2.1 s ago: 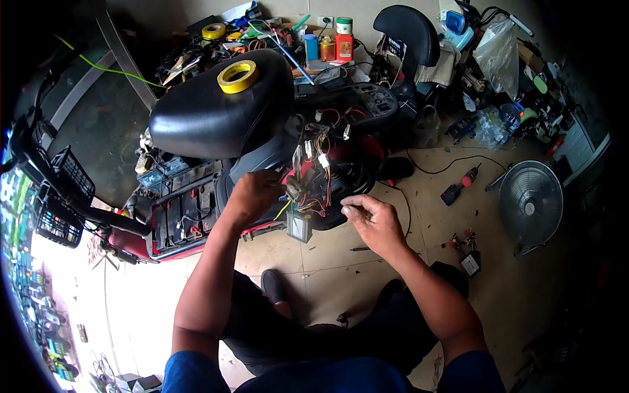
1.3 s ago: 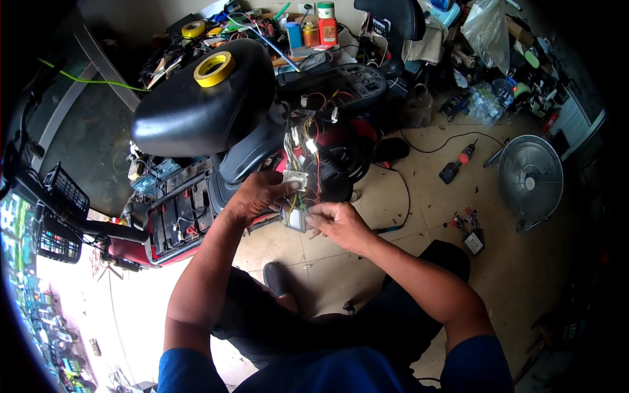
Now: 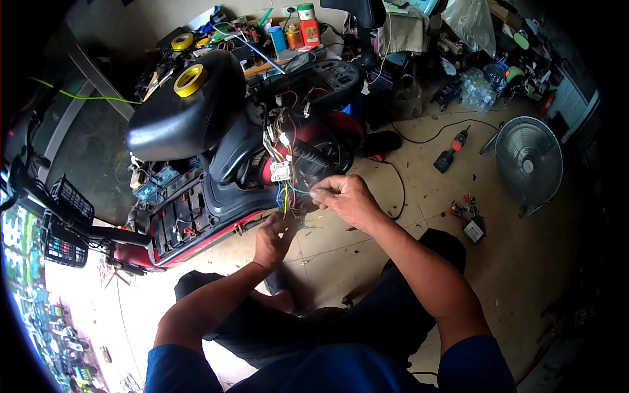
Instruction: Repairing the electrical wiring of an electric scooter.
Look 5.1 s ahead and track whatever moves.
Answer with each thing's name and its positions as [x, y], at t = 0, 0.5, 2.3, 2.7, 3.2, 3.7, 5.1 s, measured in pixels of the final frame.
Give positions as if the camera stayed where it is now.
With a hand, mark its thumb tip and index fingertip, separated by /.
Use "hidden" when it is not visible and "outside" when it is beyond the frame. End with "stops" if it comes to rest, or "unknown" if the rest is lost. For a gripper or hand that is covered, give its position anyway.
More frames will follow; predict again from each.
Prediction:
grey metal controller box: [292, 222] [318, 231] [311, 233] [309, 232] [306, 234] [308, 233] [300, 238]
left hand: [295, 229]/[297, 222] [310, 233]/[321, 222] [309, 215]/[313, 214] [308, 213]/[311, 209] [304, 215]/[309, 210] [304, 214]/[309, 211] [298, 214]/[302, 213]
right hand: [313, 195]/[314, 195] [318, 195]/[318, 198] [318, 207]/[316, 208] [316, 209]/[316, 210] [310, 213]/[311, 212] [310, 213]/[311, 212] [315, 210]/[307, 204]

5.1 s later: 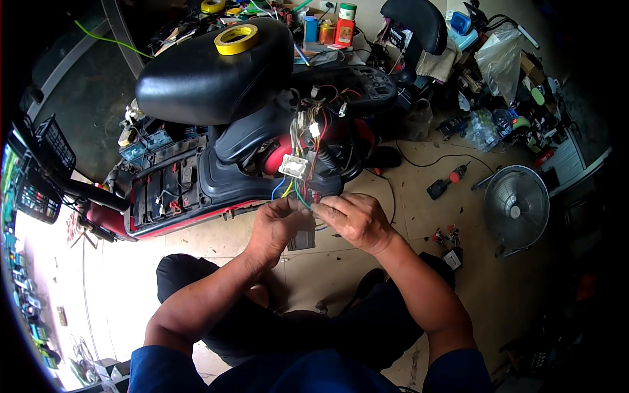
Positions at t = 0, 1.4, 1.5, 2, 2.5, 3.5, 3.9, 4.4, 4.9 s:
right hand: [325, 213]/[321, 205] [320, 210]/[317, 214] [326, 206]/[319, 213] [336, 194]/[327, 182] [324, 227]/[320, 218] [345, 201]/[343, 188] [327, 209]/[315, 198] [316, 206]/[313, 215] [324, 214]/[323, 203]

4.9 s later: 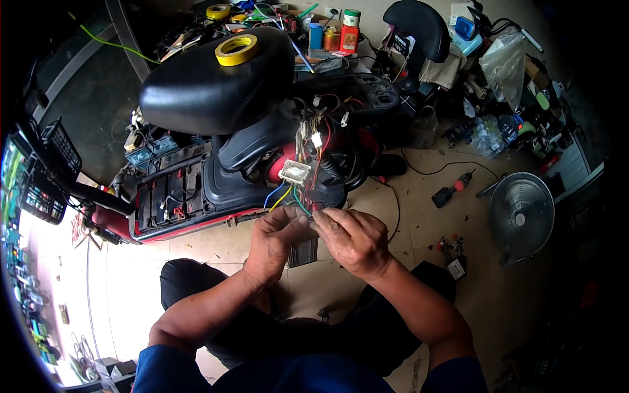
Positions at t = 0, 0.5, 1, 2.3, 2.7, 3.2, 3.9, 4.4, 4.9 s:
grey metal controller box: [303, 252] [299, 249] [304, 249] [307, 241] [310, 241] [311, 241] [310, 244] [310, 242] [304, 236]
right hand: [324, 223]/[323, 213] [315, 223]/[316, 227] [327, 220]/[323, 210] [328, 189]/[321, 203] [310, 197]/[302, 209] [313, 196]/[303, 209] [313, 195]/[306, 209] [312, 199]/[303, 210] [309, 200]/[301, 206]

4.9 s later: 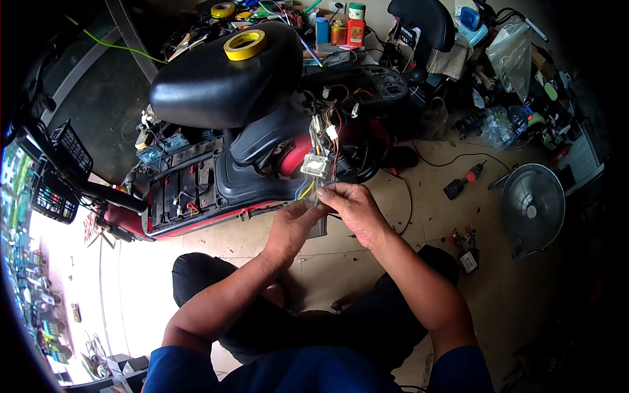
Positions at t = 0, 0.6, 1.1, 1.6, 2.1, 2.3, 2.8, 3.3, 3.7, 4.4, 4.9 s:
grey metal controller box: [317, 227] [326, 228] [320, 223] hidden hidden hidden hidden hidden hidden [328, 223] [328, 217]
left hand: [320, 206]/[324, 209] [321, 214]/[320, 213] [328, 221]/[321, 207] [323, 220]/[321, 218] [329, 211]/[330, 220] [325, 206]/[326, 216] [337, 201]/[337, 206] [340, 201]/[342, 204] [340, 203]/[338, 199] [321, 203]/[329, 211] [326, 220]/[329, 209]
right hand: [322, 191]/[314, 198] [324, 190]/[318, 197] [317, 193]/[317, 197] [305, 193]/[310, 193] [309, 187]/[310, 188] [306, 191]/[302, 190] [321, 188]/[313, 189] [324, 187]/[319, 189] [327, 189]/[319, 189] [330, 180]/[322, 186] [333, 188]/[327, 192]

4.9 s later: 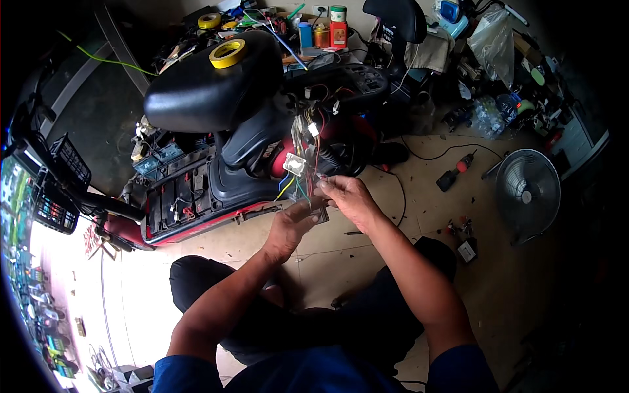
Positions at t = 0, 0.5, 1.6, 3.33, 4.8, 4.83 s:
wire bundle with white terminal block: [295, 164] [294, 164] [288, 162] [295, 151] [309, 160] [306, 160]
grey metal controller box: [318, 213] [316, 215] [310, 214] [311, 186] [317, 212] [314, 213]
left hand: [316, 216]/[319, 206] [308, 209]/[312, 201] [295, 203]/[300, 197] [300, 171]/[302, 163] [311, 197]/[318, 193] [310, 197]/[316, 193]
right hand: [321, 184]/[316, 189] [321, 193]/[318, 193] [318, 217]/[322, 206] [311, 177]/[322, 165] [323, 209]/[339, 198] [325, 213]/[342, 199]

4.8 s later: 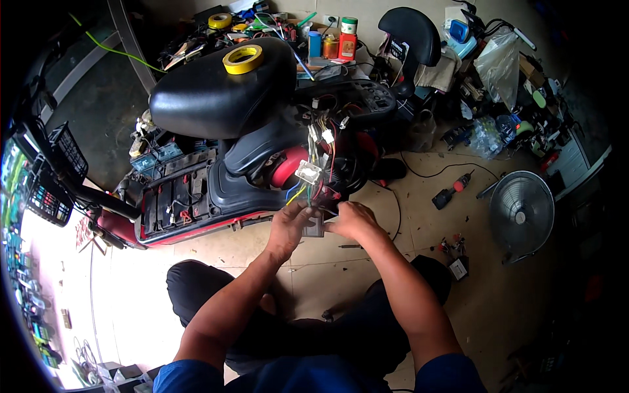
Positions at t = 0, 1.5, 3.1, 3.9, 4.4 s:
left hand: [310, 210]/[317, 206] [310, 215]/[316, 206] [318, 217]/[306, 207] [273, 201]/[272, 203] [151, 168]/[157, 165]
right hand: [324, 226]/[341, 213] [329, 201]/[330, 193] [333, 204]/[333, 195] [339, 203]/[340, 194] [409, 177]/[406, 171]

